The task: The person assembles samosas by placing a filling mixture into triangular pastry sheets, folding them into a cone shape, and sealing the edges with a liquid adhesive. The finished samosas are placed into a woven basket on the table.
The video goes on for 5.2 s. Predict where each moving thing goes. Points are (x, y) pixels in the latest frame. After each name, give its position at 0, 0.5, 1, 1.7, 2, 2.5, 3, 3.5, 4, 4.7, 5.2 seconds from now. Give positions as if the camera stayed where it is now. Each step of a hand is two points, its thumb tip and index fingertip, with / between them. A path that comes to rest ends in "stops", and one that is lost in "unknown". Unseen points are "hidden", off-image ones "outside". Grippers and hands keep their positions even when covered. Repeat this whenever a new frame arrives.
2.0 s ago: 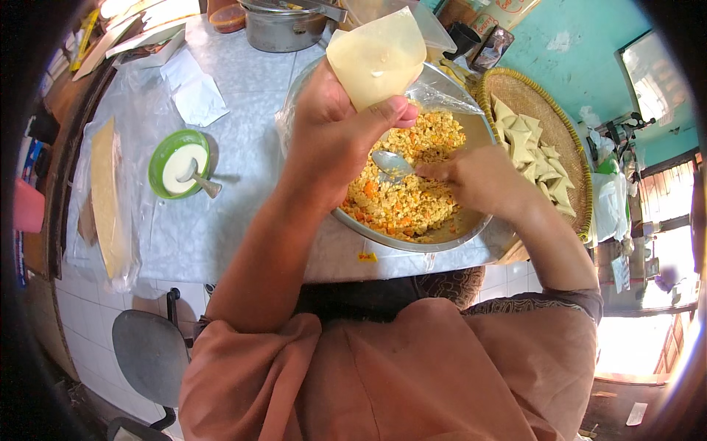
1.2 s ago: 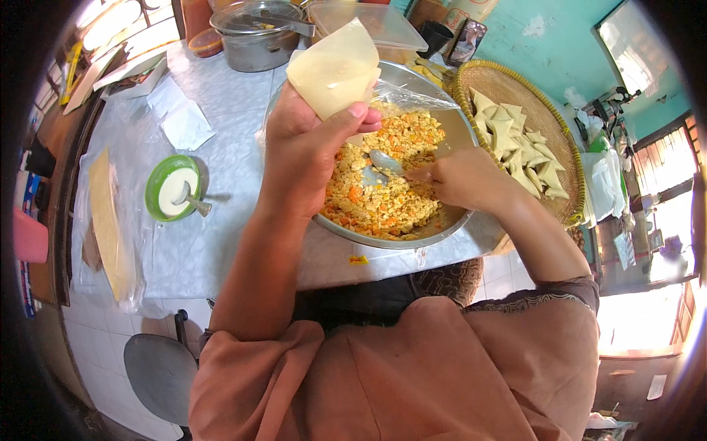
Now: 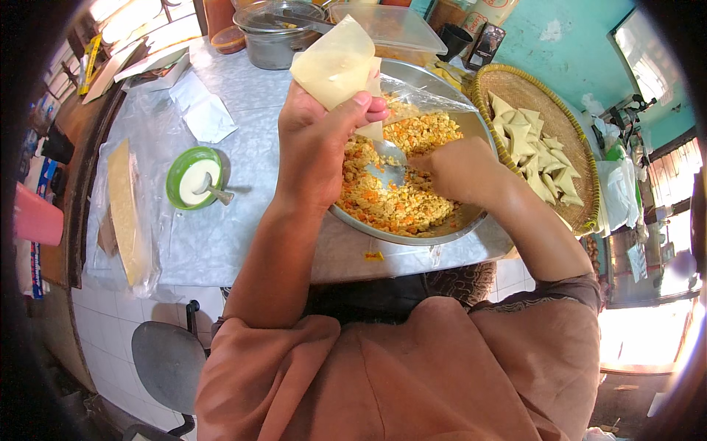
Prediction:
pale pastry sheet (samosa wrapper): (337, 66) (303, 61) (295, 59) (294, 60) (297, 60) (293, 62) (343, 65) (372, 79) (387, 91) (402, 105) (400, 101)
metal spoon with thin handle: (402, 159) (373, 142) (402, 140) (375, 161) (376, 151) (381, 182) (436, 146) (410, 181) (456, 143) (411, 58) (434, 72)
left hand: (364, 94)/(350, 62) (334, 82)/(314, 54) (331, 82)/(309, 50) (330, 82)/(307, 49) (332, 83)/(311, 48) (326, 82)/(304, 50) (367, 100)/(356, 61) (389, 122)/(384, 77) (394, 132)/(392, 86) (403, 148)/(412, 99) (400, 142)/(404, 86)
right hand: (439, 178)/(434, 175) (414, 160)/(391, 153) (442, 157)/(430, 154) (417, 164)/(401, 163) (408, 144)/(395, 144) (439, 196)/(418, 180) (476, 156)/(469, 149) (445, 183)/(432, 177) (500, 139)/(497, 136) (464, 28)/(482, 27) (503, 67)/(498, 62)

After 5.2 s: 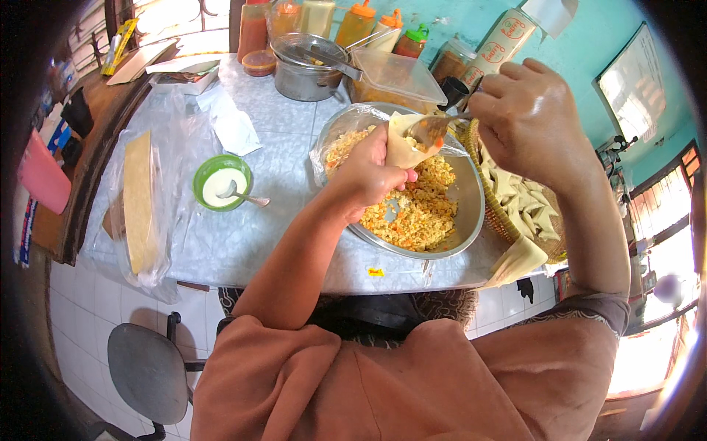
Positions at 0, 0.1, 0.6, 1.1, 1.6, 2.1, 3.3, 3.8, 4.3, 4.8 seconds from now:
pale pastry sheet (samosa wrapper): (412, 142) (410, 142) (401, 138) (400, 129) (395, 134) (408, 136) (406, 145) (409, 145) (407, 139) (403, 140)
metal spoon with thin handle: (445, 122) (448, 110) (437, 119) (451, 205) (425, 214) (462, 180) (445, 120) (444, 128) (477, 132) (475, 156)
left hand: (410, 174)/(416, 131) (410, 173)/(414, 131) (412, 159)/(413, 139) (408, 139)/(405, 128) (403, 138)/(401, 128) (412, 167)/(412, 133) (414, 170)/(417, 140) (418, 156)/(417, 152) (415, 153)/(412, 144) (413, 149)/(410, 141)
right hand: (494, 122)/(491, 118) (501, 112)/(500, 108) (492, 113)/(493, 110) (477, 204)/(478, 202) (456, 207)/(455, 207) (498, 178)/(494, 178) (495, 141)/(490, 132) (495, 147)/(491, 137) (525, 158)/(521, 146) (524, 169)/(520, 159)

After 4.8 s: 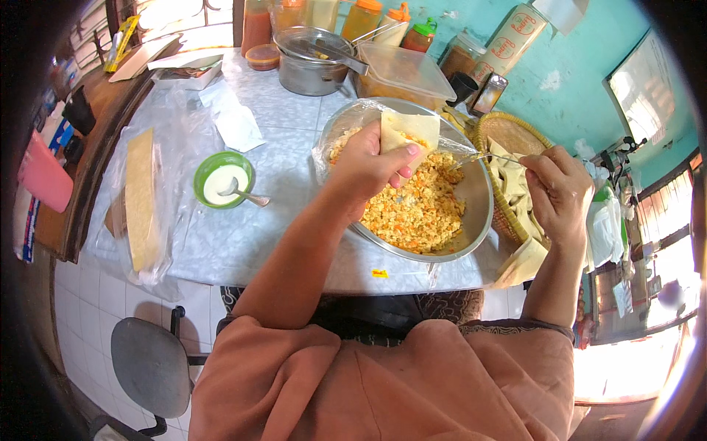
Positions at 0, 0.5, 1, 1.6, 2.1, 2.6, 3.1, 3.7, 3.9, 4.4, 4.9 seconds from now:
pale pastry sheet (samosa wrapper): (409, 138) (414, 146) (420, 147) (424, 154) (418, 170) (424, 161) (431, 173) (439, 194) (441, 235) (415, 288) (466, 347)
left hand: (420, 148)/(416, 139) (423, 159)/(420, 146) (422, 153)/(425, 146) (428, 165)/(432, 155) (429, 178)/(430, 168) (431, 169)/(434, 159) (437, 178)/(443, 171) (446, 213)/(450, 197) (445, 248)/(444, 227) (421, 303)/(423, 272) (468, 360)/(473, 338)
right hand: (534, 171)/(531, 160) (521, 186)/(517, 169) (483, 195)/(480, 166) (446, 193)/(438, 156) (439, 204)/(428, 155) (447, 205)/(444, 174) (451, 219)/(444, 175) (437, 233)/(439, 191) (443, 273)/(449, 224) (437, 323)/(438, 288) (487, 379)/(456, 296)

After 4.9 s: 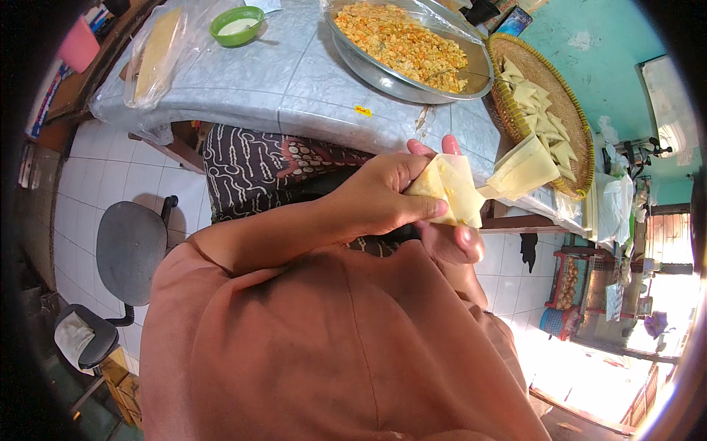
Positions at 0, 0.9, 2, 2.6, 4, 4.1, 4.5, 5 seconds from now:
pale pastry sheet (samosa wrapper): (446, 191) (444, 177) (444, 193) (453, 171) (423, 190) (419, 190) (406, 162) (396, 160)
left hand: (446, 206)/(456, 189) (433, 163)/(444, 158) (405, 144)/(430, 167) (400, 129)/(423, 158) (427, 179)/(427, 185) (424, 168)/(424, 178) (403, 134)/(411, 145) (400, 133)/(409, 140)
right hand: (468, 229)/(441, 136) (443, 180)/(440, 147) (414, 203)/(416, 167) (446, 178)/(437, 151) (422, 211)/(408, 165) (419, 211)/(408, 162) (450, 183)/(453, 179) (406, 171)/(405, 157)

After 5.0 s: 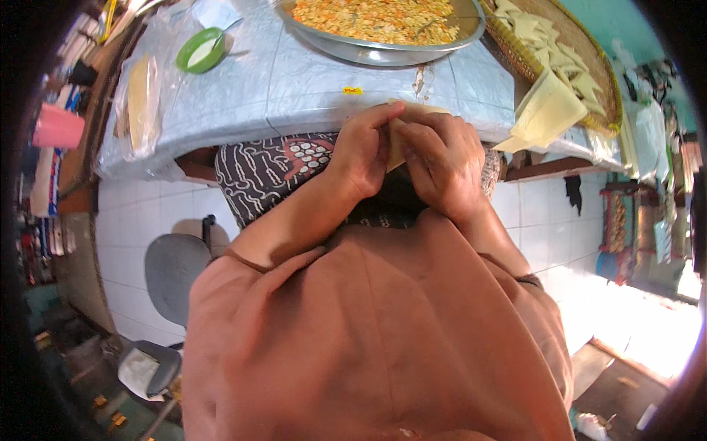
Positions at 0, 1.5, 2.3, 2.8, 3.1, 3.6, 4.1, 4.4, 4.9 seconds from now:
pale pastry sheet (samosa wrapper): (400, 135) (419, 112) (392, 113) (435, 129) (432, 132) (442, 151) (392, 148) (340, 109) (197, 95)
left hand: (397, 104)/(411, 109) (420, 131)/(427, 105) (408, 130)/(415, 96) (425, 147)/(425, 103) (424, 152)/(427, 104) (434, 152)/(451, 132) (361, 103)/(405, 106) (254, 92)/(319, 75) (179, 110)/(203, 89)
right hand: (413, 144)/(406, 130) (435, 138)/(441, 107) (387, 169)/(425, 86) (492, 149)/(443, 108) (485, 127)/(440, 98) (432, 172)/(426, 130) (413, 159)/(386, 111) (344, 126)/(317, 85) (203, 108)/(198, 107)

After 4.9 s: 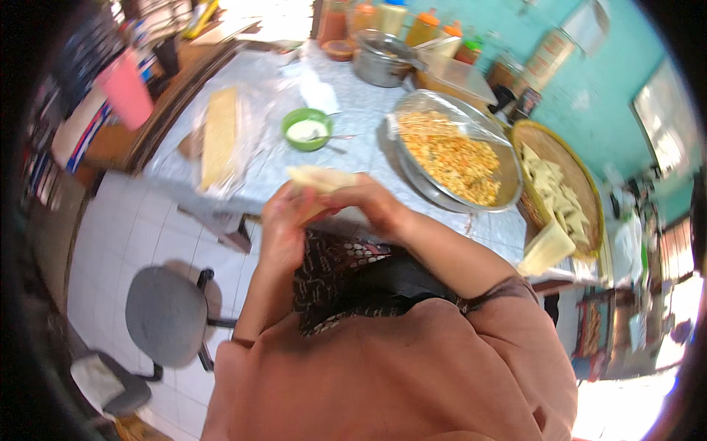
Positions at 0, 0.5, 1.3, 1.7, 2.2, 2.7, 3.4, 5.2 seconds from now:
pale pastry sheet (samosa wrapper): (320, 180) (280, 161) (273, 149) (278, 131) (279, 126) (281, 127) (286, 126) (489, 245)
small metal spoon with ornate handle: (326, 137) (326, 137) (327, 132) (337, 119) (342, 115) (334, 118) (344, 110) (443, 156)
left hand: (308, 187)/(324, 175) (265, 157)/(269, 147) (260, 141)/(267, 138) (267, 122)/(271, 119) (268, 114)/(271, 109) (272, 114)/(276, 111) (278, 114)/(284, 112) (491, 252)/(475, 172)
right hand: (326, 196)/(309, 188) (333, 164)/(331, 155) (335, 141)/(333, 139) (354, 131)/(347, 128) (374, 119)/(357, 120) (369, 120)/(352, 122) (372, 119)/(357, 119) (480, 278)/(501, 211)

